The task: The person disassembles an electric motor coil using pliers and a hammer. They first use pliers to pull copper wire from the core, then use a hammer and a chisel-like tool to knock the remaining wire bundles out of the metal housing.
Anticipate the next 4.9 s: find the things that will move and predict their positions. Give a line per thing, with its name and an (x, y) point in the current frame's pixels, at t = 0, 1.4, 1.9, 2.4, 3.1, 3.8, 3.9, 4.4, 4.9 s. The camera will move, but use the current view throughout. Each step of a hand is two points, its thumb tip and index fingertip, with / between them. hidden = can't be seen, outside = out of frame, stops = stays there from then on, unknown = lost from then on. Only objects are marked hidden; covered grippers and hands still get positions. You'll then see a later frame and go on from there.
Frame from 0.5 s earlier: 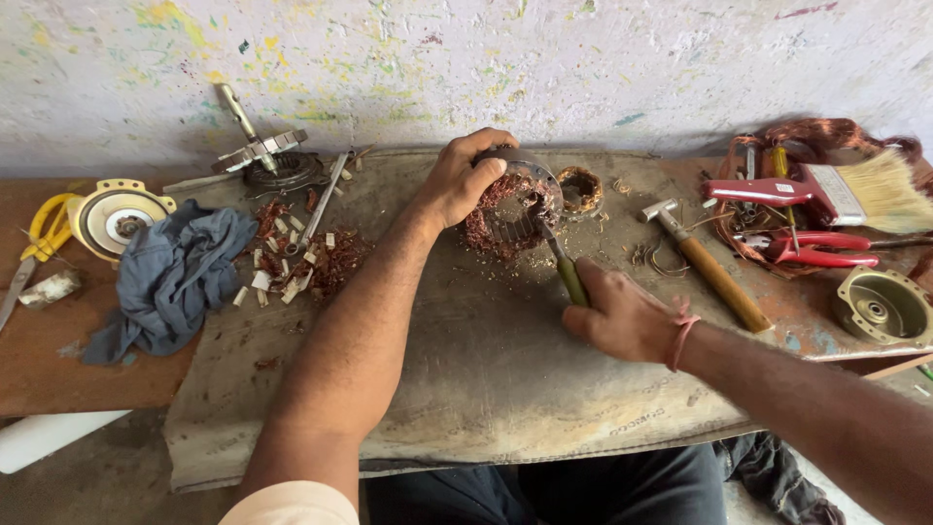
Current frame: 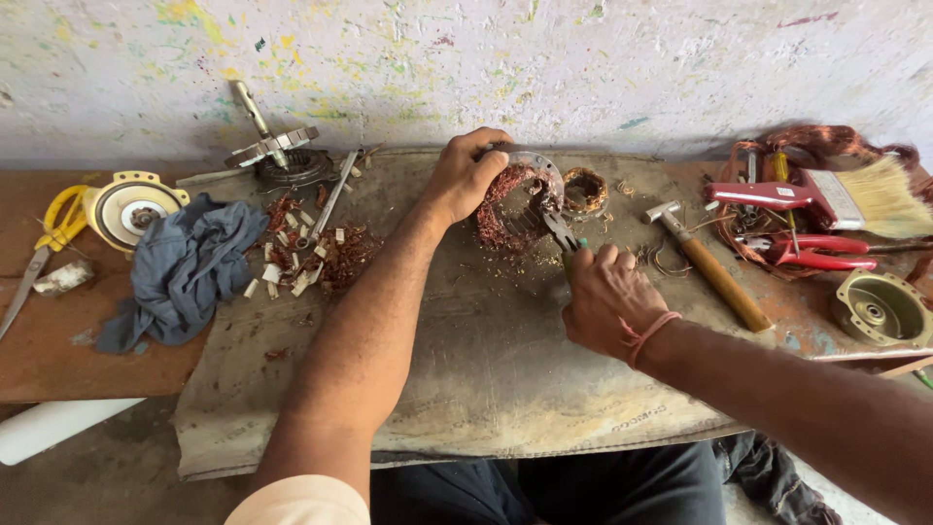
large motor stator with copper windings: (519, 201) (521, 200) (522, 204) (518, 205) (518, 201) (519, 203) (520, 203) (519, 212) (525, 226)
green-handled cutting pliers: (573, 251) (579, 279) (578, 268) (578, 271) (575, 251) (578, 268) (583, 269) (667, 261) (640, 263)
left hand: (503, 159)/(511, 149) (506, 162)/(514, 149) (512, 168)/(519, 154) (527, 162)/(522, 154) (520, 149)/(514, 154) (524, 156)/(522, 159) (526, 156)/(522, 157) (519, 168)/(523, 162) (539, 214)/(541, 151)
right hand: (581, 302)/(594, 269) (614, 290)/(569, 287) (612, 265)/(570, 274) (587, 296)/(558, 281) (591, 284)/(609, 247) (589, 294)/(562, 284) (600, 292)/(572, 287) (646, 273)/(675, 238) (627, 279)/(653, 249)

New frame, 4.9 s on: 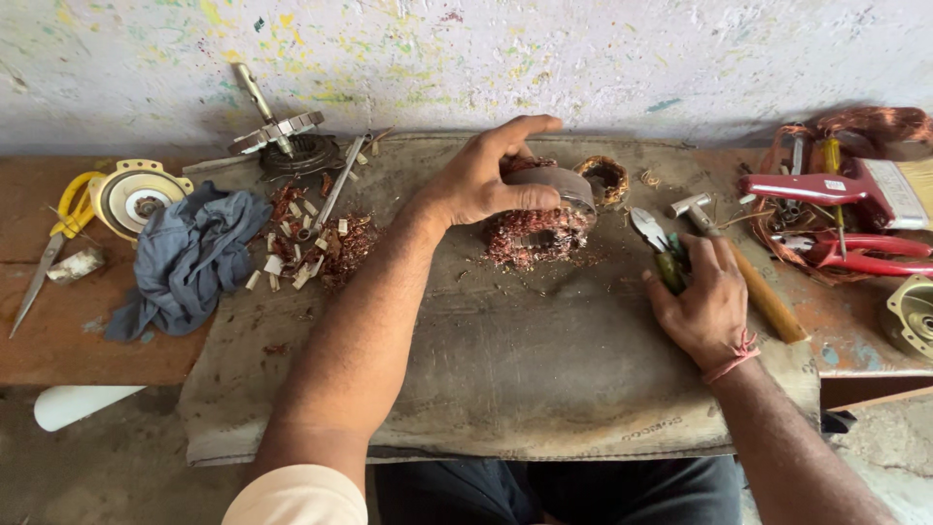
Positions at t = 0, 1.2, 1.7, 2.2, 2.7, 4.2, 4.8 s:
large motor stator with copper windings: (539, 211) (518, 203) (473, 155) (474, 152) (470, 165) stops
green-handled cutting pliers: (666, 254) (657, 255) (658, 246) (660, 245) (665, 249) (709, 224) (719, 226)
small stator ring with copper coil: (601, 181) (601, 181) (601, 181) (601, 181) (602, 172) (583, 210) (595, 215)
left hand: (549, 203)/(556, 130) (544, 142)/(513, 122) (525, 157)/(504, 125) (538, 139)/(515, 119) (598, 204)/(596, 189) (571, 200)/(578, 201) (583, 202)/(584, 207)
right hand: (651, 272)/(682, 238) (644, 274)/(670, 241) (647, 273)/(675, 237) (649, 273)/(676, 236) (652, 272)/(684, 236) (669, 250)/(718, 225) (672, 251)/(725, 227)

